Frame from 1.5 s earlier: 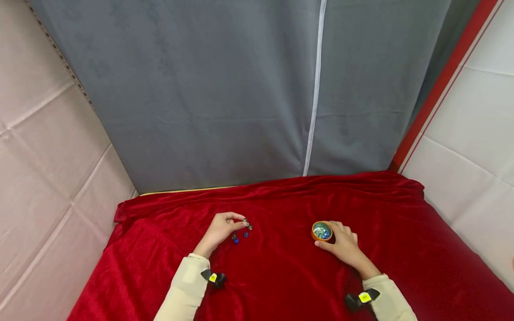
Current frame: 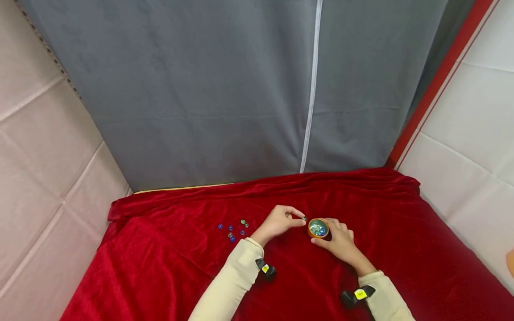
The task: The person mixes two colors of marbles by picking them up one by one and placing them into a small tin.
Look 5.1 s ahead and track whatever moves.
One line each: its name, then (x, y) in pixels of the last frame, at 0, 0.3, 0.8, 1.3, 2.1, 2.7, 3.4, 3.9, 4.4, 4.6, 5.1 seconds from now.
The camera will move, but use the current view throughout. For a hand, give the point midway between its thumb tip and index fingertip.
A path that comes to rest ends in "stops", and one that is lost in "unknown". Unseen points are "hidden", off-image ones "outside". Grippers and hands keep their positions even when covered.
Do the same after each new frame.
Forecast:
green glass marble: (304, 219) (312, 222) (318, 226) (318, 226) hidden hidden hidden hidden hidden hidden hidden
left hand: (306, 222) (314, 225) (319, 230) (319, 230) (299, 219) (273, 216) (240, 215) (226, 221) (220, 225) stops

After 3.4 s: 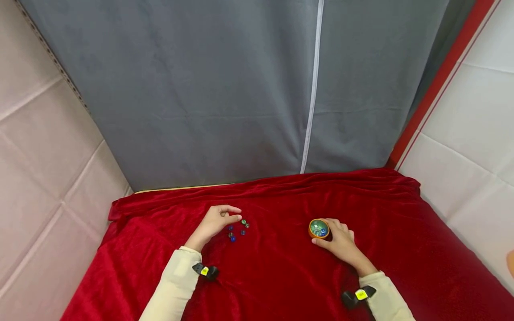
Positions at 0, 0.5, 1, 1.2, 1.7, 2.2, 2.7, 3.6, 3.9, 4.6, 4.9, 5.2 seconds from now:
blue glass marble: (220, 227) (220, 227) (220, 227) (220, 227) (221, 226) (220, 226) (220, 226) (221, 225) (226, 223) (249, 218) (262, 217) (271, 218)
left hand: (240, 216) (226, 222) (220, 226) (220, 227) (220, 229) (220, 229) (220, 229) (221, 228) (225, 226) (250, 221) (262, 220) (272, 221)

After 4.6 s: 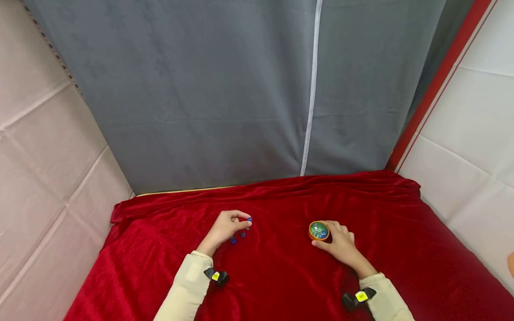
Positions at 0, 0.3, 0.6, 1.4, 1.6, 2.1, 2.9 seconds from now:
blue glass marble: (250, 219) (262, 219) (271, 219) (298, 225) (304, 226) (314, 227) hidden
left hand: (250, 223) (263, 222) (272, 223) (299, 228) (306, 230) (315, 230) (314, 230)

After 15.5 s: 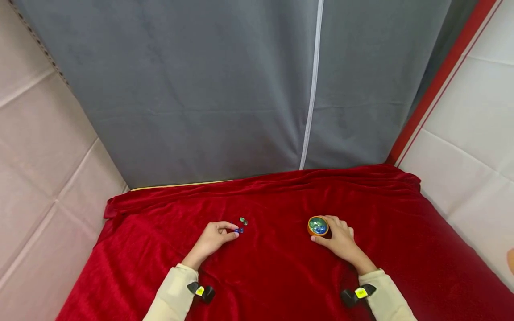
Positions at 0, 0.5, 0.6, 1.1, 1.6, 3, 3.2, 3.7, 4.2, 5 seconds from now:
blue glass marble: (237, 231) (255, 223) (258, 222) (279, 220) (301, 220) (317, 223) hidden hidden hidden hidden
left hand: (238, 235) (255, 227) (259, 225) (281, 223) (303, 223) (318, 226) (314, 224) (296, 219) (268, 217) (235, 221)

